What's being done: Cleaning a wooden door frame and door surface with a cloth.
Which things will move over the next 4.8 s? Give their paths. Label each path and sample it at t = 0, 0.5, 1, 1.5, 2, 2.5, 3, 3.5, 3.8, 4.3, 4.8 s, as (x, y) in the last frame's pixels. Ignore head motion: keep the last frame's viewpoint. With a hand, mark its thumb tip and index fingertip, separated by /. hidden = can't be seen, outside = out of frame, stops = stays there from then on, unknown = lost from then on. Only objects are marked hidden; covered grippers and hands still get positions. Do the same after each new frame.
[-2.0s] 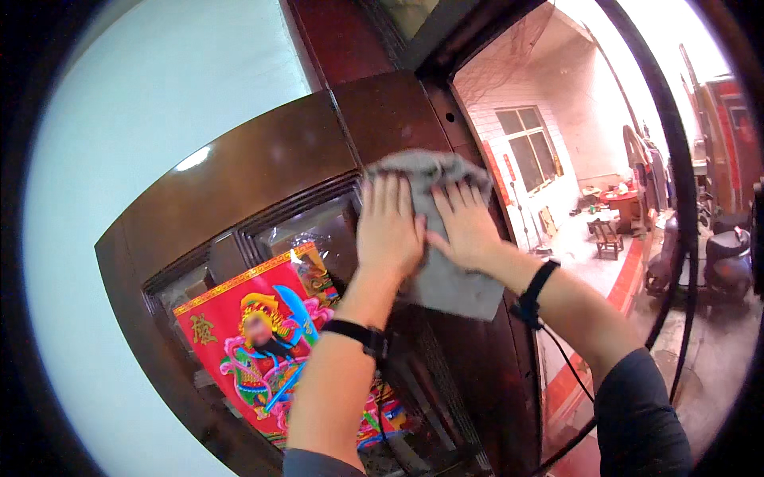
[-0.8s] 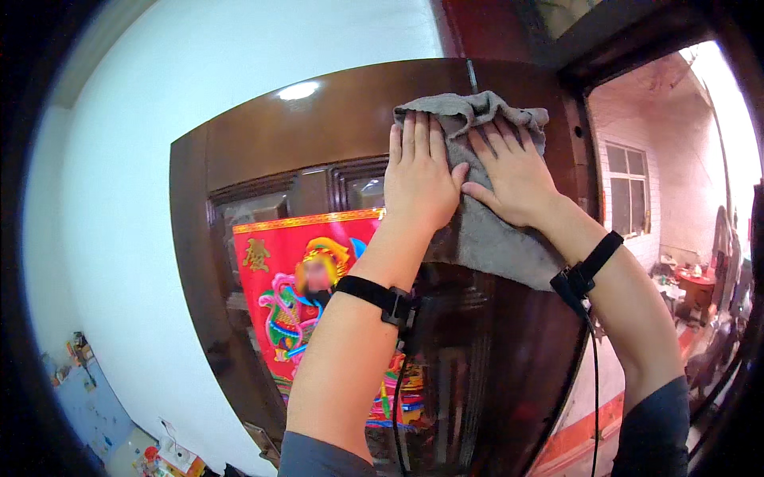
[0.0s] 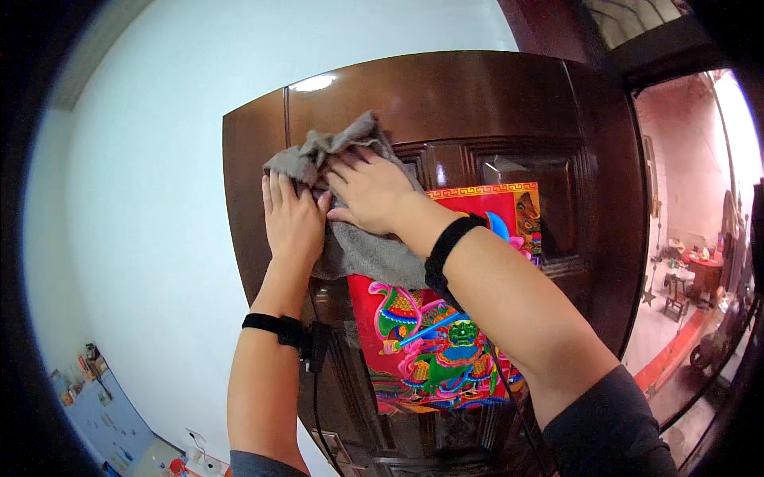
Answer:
grey cleaning cloth: (346, 205) (422, 205) (453, 195) (342, 231) (341, 234) (344, 229) (350, 229) (350, 242) (347, 249) (344, 235) (349, 244)
left hand: (325, 193)/(301, 177) (395, 179)/(378, 145) (422, 172)/(394, 145) (322, 211)/(307, 179) unknown
right hand: (330, 213)/(328, 163) (417, 201)/(413, 150) (471, 165)/(479, 117) (352, 203)/(354, 158) (336, 211)/(355, 156) (329, 211)/(347, 159) (349, 206)/(357, 156) (350, 222)/(357, 173) (346, 213)/(352, 167) (326, 207)/(342, 154) (344, 214)/(354, 162)

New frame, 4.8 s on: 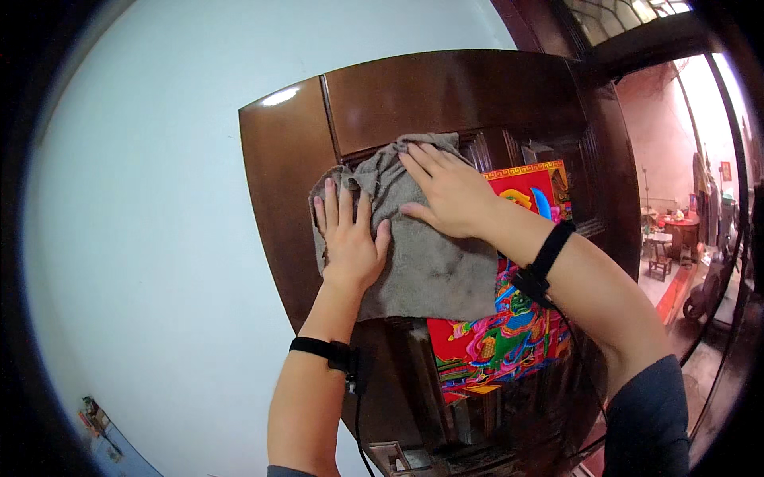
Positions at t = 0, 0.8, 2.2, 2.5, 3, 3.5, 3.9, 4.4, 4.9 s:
grey cleaning cloth: (406, 233) (369, 248) (447, 135) (468, 129) (490, 180) (507, 200) (440, 207) (392, 236) (394, 232)
left hand: (381, 222)/(361, 191) (361, 242)/(327, 217) (432, 114)/(399, 88) (457, 104)/(429, 74) (488, 164)/(474, 127) (510, 184)/(493, 142) (426, 188)/(393, 155) (368, 215)/(340, 180) (375, 217)/(348, 178)
right hand: (401, 202)/(405, 149) (337, 219)/(347, 159) (439, 96)/(450, 52) unknown

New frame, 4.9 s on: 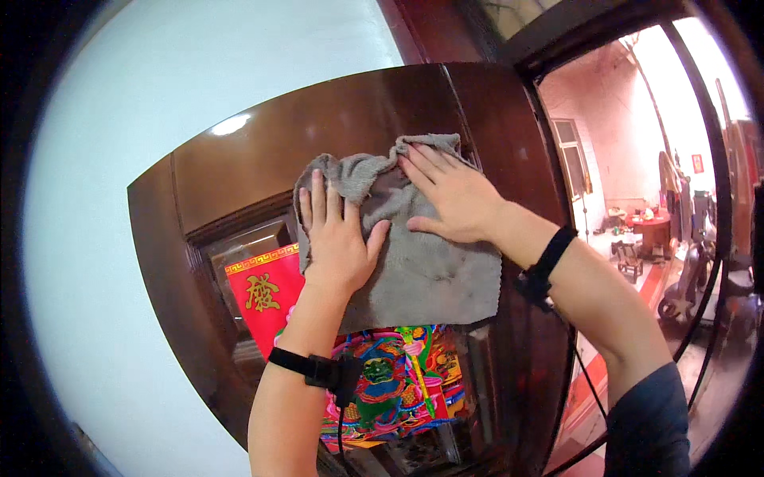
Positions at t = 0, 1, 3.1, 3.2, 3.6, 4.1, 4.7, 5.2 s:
grey cleaning cloth: (400, 236) (407, 228) (258, 275) (251, 275) (195, 373) hidden hidden hidden
left hand: (378, 220)/(348, 178) (379, 224)/(349, 183) (239, 262)/(221, 243) (238, 262)/(221, 243) (177, 379)/(173, 358) unknown
right hand: (407, 224)/(404, 157) (400, 206)/(394, 148) (248, 250)/(249, 193) (241, 249)/(242, 193) (192, 384)/(174, 327) unknown

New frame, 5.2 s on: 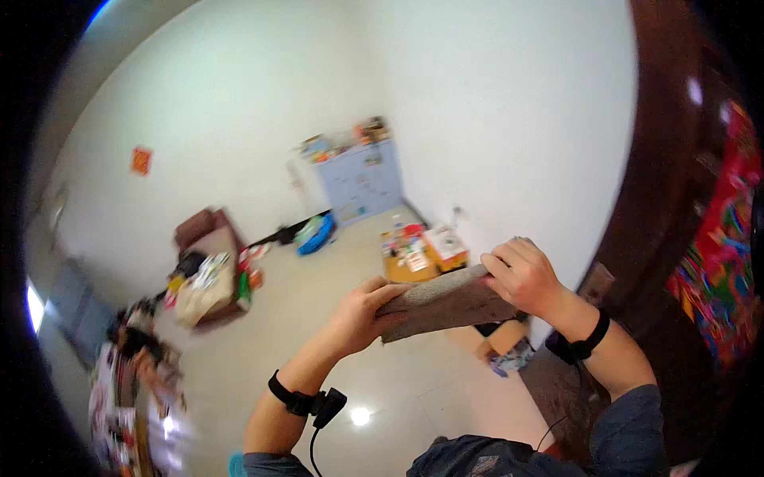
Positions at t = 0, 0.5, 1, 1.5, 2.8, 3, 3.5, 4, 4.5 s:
grey cleaning cloth: (448, 301) (621, 287) (686, 182) (684, 140) (649, 236) (660, 205) (648, 243) (656, 221) (652, 225)
left hand: (405, 319)/(409, 288) (575, 246)/(580, 231) (652, 157)/(648, 132) (677, 149)/(670, 105) (640, 244)/(646, 216) (652, 218)/(653, 183) (635, 253)/(647, 232) (649, 236)/(656, 210) (646, 237)/(652, 209)
right hand: (485, 283)/(488, 259) (659, 298)/(660, 285) (706, 201)/(718, 172) (701, 144)/(707, 121) (638, 257)/(660, 241) (647, 221)/(668, 209) (647, 252)/(663, 236) (668, 220)/(674, 203) (658, 234)/(664, 218)

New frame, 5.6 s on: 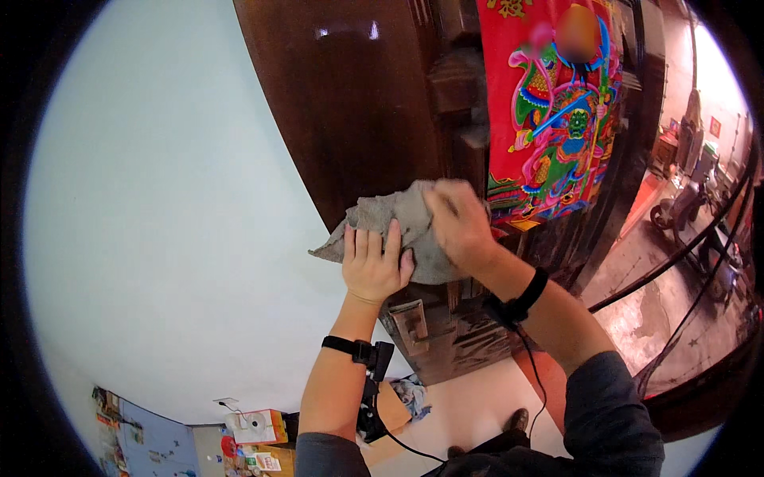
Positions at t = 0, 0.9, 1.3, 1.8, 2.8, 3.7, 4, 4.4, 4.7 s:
grey cleaning cloth: (406, 230) (409, 192) (417, 204) (424, 261) (398, 314) (406, 315) (430, 330) stops
left hand: (405, 253)/(392, 219) (406, 204)/(377, 158) (420, 219)/(405, 179) (423, 276)/(411, 247) (397, 335)/(373, 316) (410, 337)/(385, 320) (430, 353)/(417, 336) (421, 355)/(417, 337) (422, 352)/(418, 335)
right hand: (432, 215)/(428, 194) (416, 229)/(436, 178) (421, 239)/(437, 201) (428, 287)/(442, 256) (408, 333)/(399, 323) (423, 336)/(409, 321) (448, 354)/(440, 336) (446, 338)/(438, 325) (438, 345)/(437, 324)

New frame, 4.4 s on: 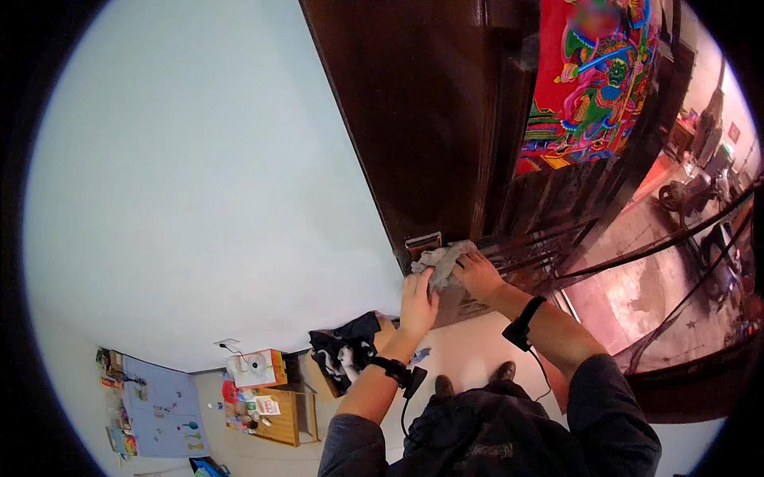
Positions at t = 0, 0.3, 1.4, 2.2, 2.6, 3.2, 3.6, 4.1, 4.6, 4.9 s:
grey cleaning cloth: (443, 264) (445, 263) (469, 281) (477, 291) (471, 300) (473, 300) (450, 280) (453, 286) (462, 282) (456, 293)
left hand: (435, 290)/(432, 270) (436, 287)/(434, 268) (425, 286)/(414, 268) (366, 313)/(372, 303) (419, 282)/(399, 268) (376, 335)/(372, 297) (430, 275)/(383, 232) (426, 275)/(387, 233) (432, 279)/(386, 231) (432, 282)/(386, 234)
right hand: (461, 275)/(453, 260) (452, 282)/(452, 258) (470, 276)/(475, 247) (471, 287)/(463, 258) (463, 293)/(457, 267) (462, 296)/(456, 274) (460, 269)/(462, 247) (454, 261)/(458, 246) (469, 262)/(474, 247) (464, 273)/(467, 254)

